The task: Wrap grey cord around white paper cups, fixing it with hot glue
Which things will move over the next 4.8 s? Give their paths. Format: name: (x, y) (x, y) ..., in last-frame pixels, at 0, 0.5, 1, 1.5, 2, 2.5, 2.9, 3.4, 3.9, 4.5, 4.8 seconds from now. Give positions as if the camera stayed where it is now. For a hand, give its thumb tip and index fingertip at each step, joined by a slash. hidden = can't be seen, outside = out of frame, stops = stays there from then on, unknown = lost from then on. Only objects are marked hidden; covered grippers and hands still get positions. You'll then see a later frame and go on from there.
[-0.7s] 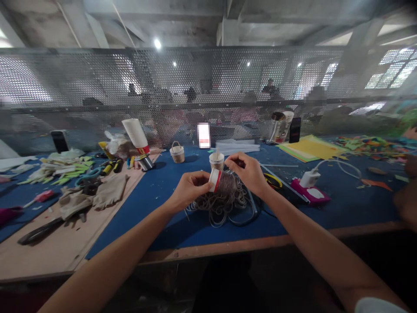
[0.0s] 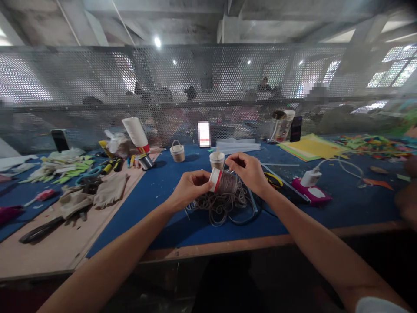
white paper cup wrapped in grey cord: (222, 182) (222, 182) (223, 183) (218, 173) (216, 164) (211, 163) (203, 159) stops
blue hot glue gun: hidden hidden hidden hidden hidden hidden (244, 167) (244, 167) (244, 167) (252, 158) (250, 148)
grey cord: (220, 203) (220, 203) (221, 203) (218, 198) (215, 195) stops
left hand: (216, 185)/(215, 184) (216, 185)/(215, 185) (216, 185)/(216, 185) (211, 178)/(212, 176) (209, 174)/(210, 171) (203, 168)/(204, 168) (197, 164)/(199, 163) stops
right hand: (228, 161)/(227, 164) (226, 164)/(225, 166) (225, 167)/(224, 168) (240, 151)/(230, 157) (226, 163)/(222, 158) (223, 170)/(225, 163) (223, 176)/(223, 183) (246, 159)/(245, 160) (253, 167)/(260, 169) (256, 162)/(257, 166) (254, 156)/(258, 151)

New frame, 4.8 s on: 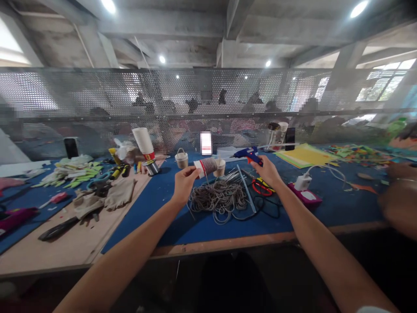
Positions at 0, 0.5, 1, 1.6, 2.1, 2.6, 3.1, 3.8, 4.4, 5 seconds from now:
blue hot glue gun: (248, 155) (244, 160) (239, 171) (222, 174) (221, 162) (224, 165) (220, 168) stops
right hand: (252, 163)/(255, 158) (248, 165)/(253, 159) (247, 165)/(249, 163) (232, 169)/(231, 168) (223, 164)/(221, 164) (222, 173)/(220, 177) (219, 177)/(219, 173) stops

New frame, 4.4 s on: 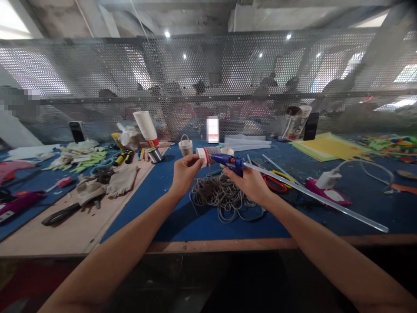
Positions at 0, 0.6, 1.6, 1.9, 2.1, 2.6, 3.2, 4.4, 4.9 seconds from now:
blue hot glue gun: (229, 162) (230, 161) (230, 162) (228, 162) (229, 162) (228, 164) (227, 165) (237, 150) (247, 158)
right hand: (226, 172)/(225, 163) (226, 170)/(226, 163) (226, 171)/(227, 164) (226, 171)/(227, 165) (225, 172)/(227, 165) (224, 173)/(226, 168) (224, 174)/(226, 169) (236, 158)/(241, 166) (248, 157)/(255, 167)

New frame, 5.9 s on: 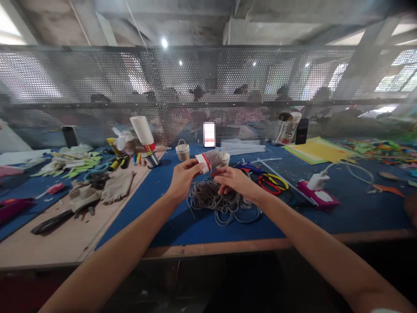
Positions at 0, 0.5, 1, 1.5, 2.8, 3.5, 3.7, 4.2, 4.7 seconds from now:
white paper cup wrapped in grey cord: (209, 161) (210, 161) (213, 168) (216, 170) (220, 174) (221, 175) stops
left hand: (205, 163)/(206, 160) (207, 167)/(209, 162) (213, 174)/(216, 169) (215, 177)/(217, 172) (218, 178)/(219, 176) (218, 179)/(219, 177) (217, 180)/(218, 179) stops
right hand: (214, 179)/(214, 175) (221, 173)/(218, 173) (224, 169)/(221, 169) (226, 165)/(224, 165) stops

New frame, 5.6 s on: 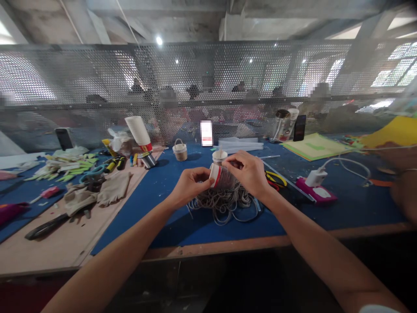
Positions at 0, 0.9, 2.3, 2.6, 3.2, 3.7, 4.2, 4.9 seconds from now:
white paper cup wrapped in grey cord: (220, 177) (221, 178) (219, 172) (219, 168) (216, 167) (215, 168) (216, 167) (212, 165)
left hand: (216, 180)/(216, 180) (217, 181)/(217, 181) (214, 178)/(215, 177) (213, 176)/(214, 175) (212, 174)/(212, 172) (212, 176)/(213, 168) (211, 175)/(213, 172) (215, 176)/(217, 170)
right hand: (226, 163)/(226, 165) (225, 164)/(225, 165) (231, 160)/(228, 159) (226, 164)/(222, 158) (221, 171)/(221, 159) (218, 174)/(218, 161) (220, 172)/(220, 159) (221, 172)/(219, 173)

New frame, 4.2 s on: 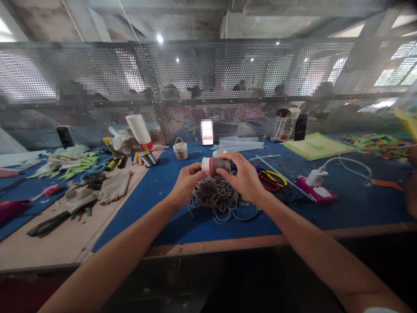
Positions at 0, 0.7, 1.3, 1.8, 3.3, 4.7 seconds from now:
white paper cup wrapped in grey cord: (216, 166) (212, 164) stops
blue hot glue gun: (258, 169) (258, 169) (258, 169) (258, 169) (253, 159) (258, 160)
right hand: (221, 170)/(220, 158) (221, 171)/(219, 171) (222, 169)/(222, 169) (264, 166)/(262, 165) (251, 156)/(250, 155) (221, 168)/(219, 170)

